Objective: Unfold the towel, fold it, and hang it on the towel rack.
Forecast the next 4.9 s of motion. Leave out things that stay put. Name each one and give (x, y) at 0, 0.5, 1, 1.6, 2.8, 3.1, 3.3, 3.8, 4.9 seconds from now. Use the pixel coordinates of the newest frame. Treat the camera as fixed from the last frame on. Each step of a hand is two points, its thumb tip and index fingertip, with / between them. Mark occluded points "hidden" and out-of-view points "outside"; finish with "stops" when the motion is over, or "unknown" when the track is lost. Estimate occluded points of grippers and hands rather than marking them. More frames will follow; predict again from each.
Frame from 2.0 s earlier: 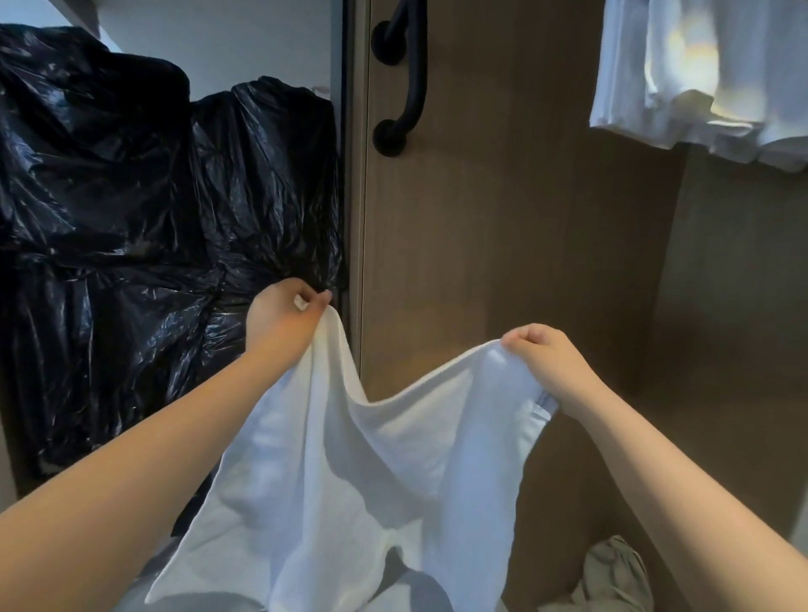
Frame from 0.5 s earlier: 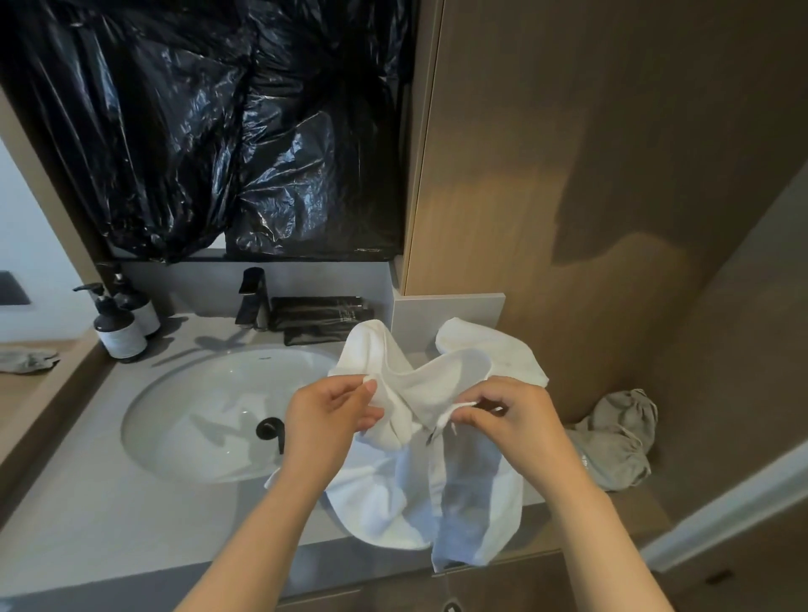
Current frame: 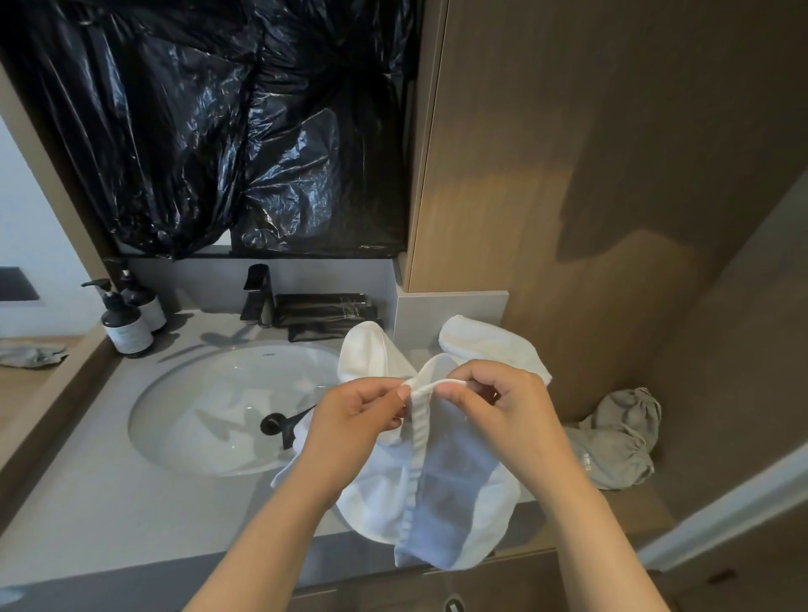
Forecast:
white towel: (442, 467) (434, 470) (423, 455) (391, 396) (428, 385) (462, 276) (498, 214) (481, 258) (479, 289)
left hand: (405, 388)/(421, 383) (417, 401)/(427, 393) (386, 336)/(394, 334) (345, 220)/(353, 224) (312, 187)/(312, 186) (311, 79)/(312, 91) (309, 2)/(310, 16) outside/(318, 0) (370, 54)/(372, 56)
right hand: (436, 383)/(446, 401) (434, 388)/(445, 406) (459, 364)/(477, 385) (497, 343)/(505, 370) (595, 304)/(597, 317) (664, 166)/(673, 175) (750, 45)/(770, 19) (744, 61)/(736, 84) (705, 179)/(715, 220)

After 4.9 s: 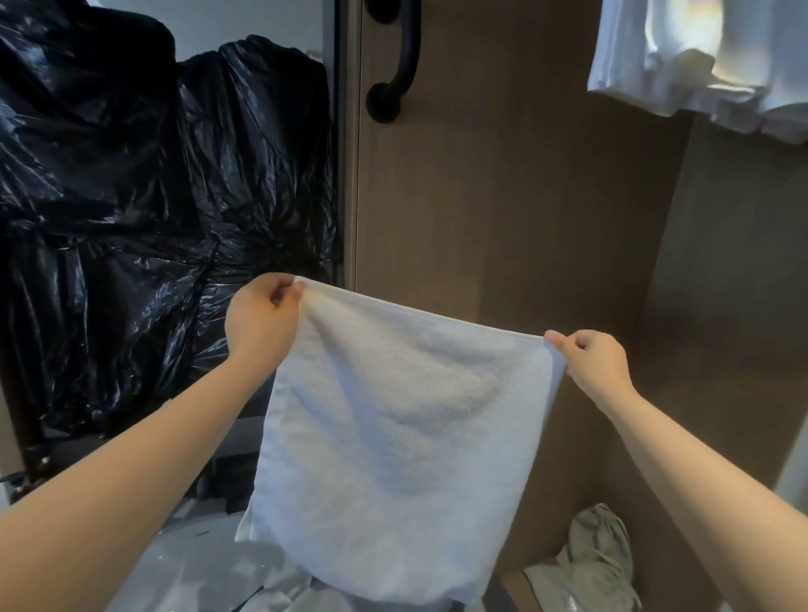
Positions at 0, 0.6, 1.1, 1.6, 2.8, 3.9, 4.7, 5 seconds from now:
white towel: (398, 442) (375, 492) (386, 496) (406, 511) (418, 505) (420, 460) (407, 455) (387, 483)
left hand: (292, 279)/(295, 277) (394, 328)/(403, 334) (394, 372)/(396, 366) (402, 390)/(395, 379) (394, 456)/(341, 483) (298, 383)/(262, 417) (285, 337)/(282, 343) (357, 359)/(356, 366)
right hand: (550, 333)/(565, 362) (441, 370)/(429, 354) (438, 351)/(430, 373) (422, 348)/(417, 367) (490, 309)/(482, 332) (549, 331)/(539, 358) (552, 345)/(541, 369) (500, 375)/(519, 357)

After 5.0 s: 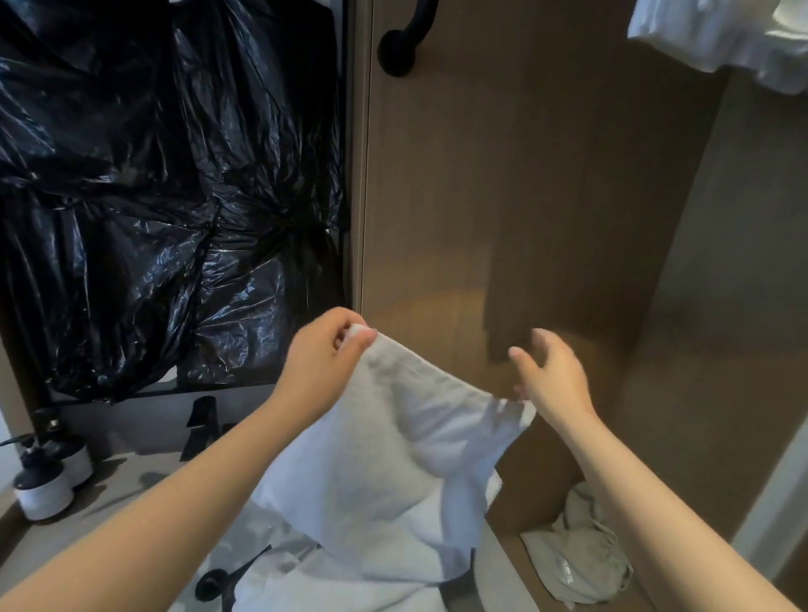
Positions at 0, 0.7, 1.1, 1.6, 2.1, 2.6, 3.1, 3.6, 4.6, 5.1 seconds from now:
white towel: (398, 454) (375, 539) (377, 539) (383, 541) (395, 535) (433, 475) (471, 432) (448, 397) (430, 404) (417, 497)
left hand: (368, 328)/(367, 336) (379, 430)/(378, 422) (367, 460)/(358, 442) (389, 462)/(394, 454) (397, 466)/(359, 502) (366, 458)/(345, 491) (324, 375)/(306, 398) (323, 280)/(297, 310) (277, 274)/(271, 276) (292, 350)/(282, 355)
right hand: (514, 349)/(533, 331) (405, 442)/(399, 461) (405, 435)/(392, 450) (407, 432)/(394, 445) (441, 390)/(427, 396) (508, 312)/(495, 323) (576, 266)/(558, 290) (603, 267)/(594, 275) (598, 270)/(588, 296) (553, 352)/(549, 377)

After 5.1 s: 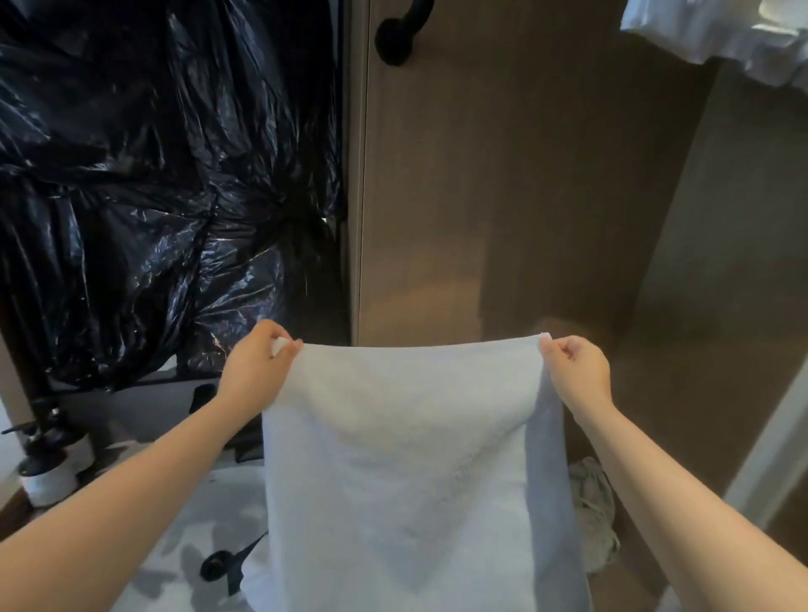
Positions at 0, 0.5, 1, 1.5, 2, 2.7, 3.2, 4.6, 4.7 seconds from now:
white towel: (419, 473) (410, 502) (424, 501) (413, 537) (391, 560) (373, 595) (365, 584) (361, 575) (368, 561)
left hand: (296, 335)/(286, 340) (303, 380)/(306, 384) (339, 384)/(347, 388) (371, 421)/(383, 424) (372, 436)/(390, 435) (377, 467)/(393, 463) (358, 451)/(374, 449) (371, 460)/(383, 437) (361, 453)/(371, 430)
right hand: (547, 335)/(544, 359) (534, 390)/(528, 401) (520, 393)/(518, 402) (460, 429)/(461, 436) (425, 448)/(417, 440) (397, 473)/(406, 461) (399, 479)/(406, 480) (420, 454)/(421, 449) (463, 450)/(456, 442)

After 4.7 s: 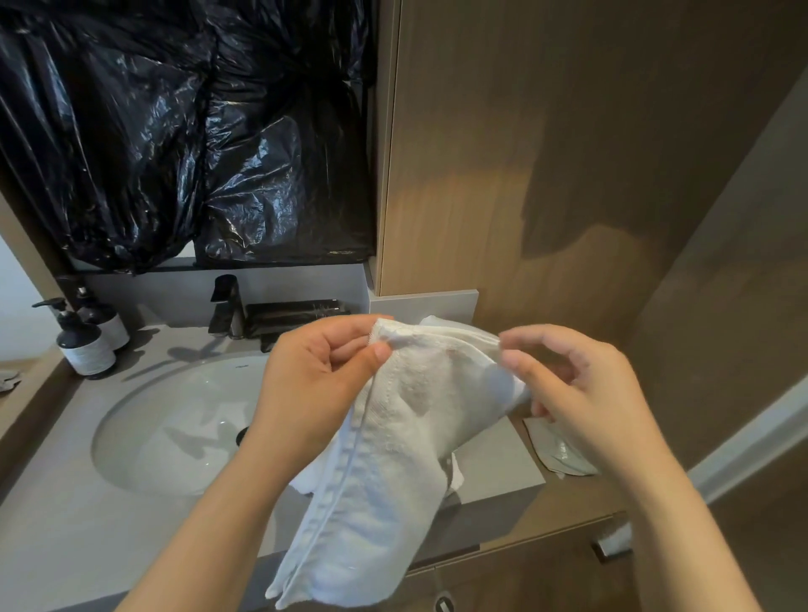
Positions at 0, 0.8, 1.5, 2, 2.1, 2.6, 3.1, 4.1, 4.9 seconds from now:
white towel: (391, 454) (457, 421) (435, 429) (460, 430) (460, 437) (447, 438) (366, 442) (436, 463) (403, 452)
left hand: (388, 346)/(400, 321) (345, 330)/(358, 304) (408, 331)/(424, 308) (430, 368)/(435, 358) (430, 382)/(427, 384) (412, 387)/(406, 382) (324, 388)/(318, 392) (424, 404)/(410, 398) (311, 444)/(286, 432)
right hand: (506, 352)/(498, 343) (516, 290)/(539, 305) (471, 359)/(475, 306) (482, 305)/(498, 336) (486, 302)/(505, 334) (469, 270)/(482, 297) (463, 288)/(474, 331) (504, 391)/(509, 411) (374, 418)/(370, 408)

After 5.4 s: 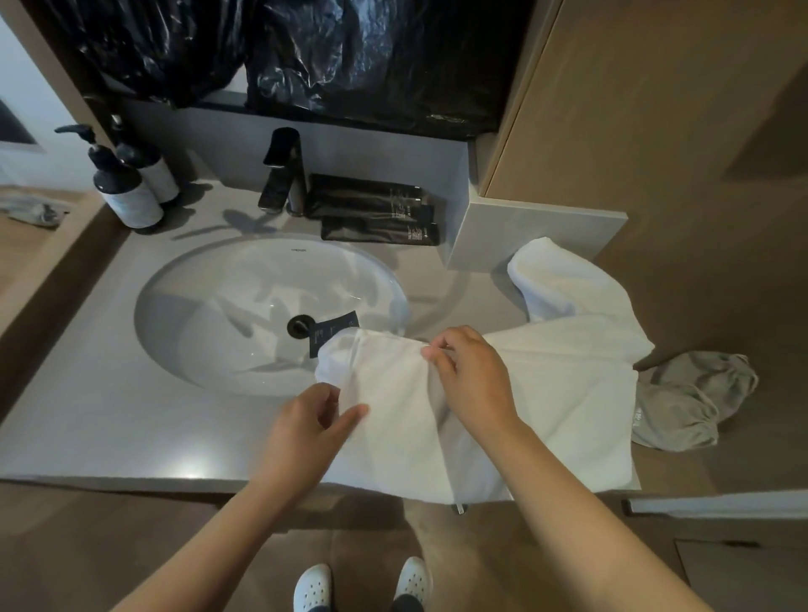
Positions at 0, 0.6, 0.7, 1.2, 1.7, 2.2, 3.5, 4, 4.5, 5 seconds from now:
white towel: (480, 423) (478, 425) (478, 426) (479, 428) (481, 428) (477, 428) (497, 441) (534, 415) (552, 429) (622, 455)
left hand: (359, 402)/(336, 420) (351, 418)/(348, 438) (357, 430)/(361, 437) (352, 450)/(333, 477) (352, 445)/(335, 466) (343, 392)/(338, 416) (422, 375)/(405, 393) (522, 348)/(505, 363) (496, 300)/(449, 298) (545, 354)/(537, 341)
right hand: (429, 346)/(435, 358) (420, 357)/(424, 366) (425, 357)/(432, 373) (408, 358)/(417, 369) (404, 370)/(407, 348) (390, 422)/(393, 375) (525, 473)/(515, 437) (553, 487)/(574, 423) (641, 453)/(633, 422) (768, 436)/(761, 400)

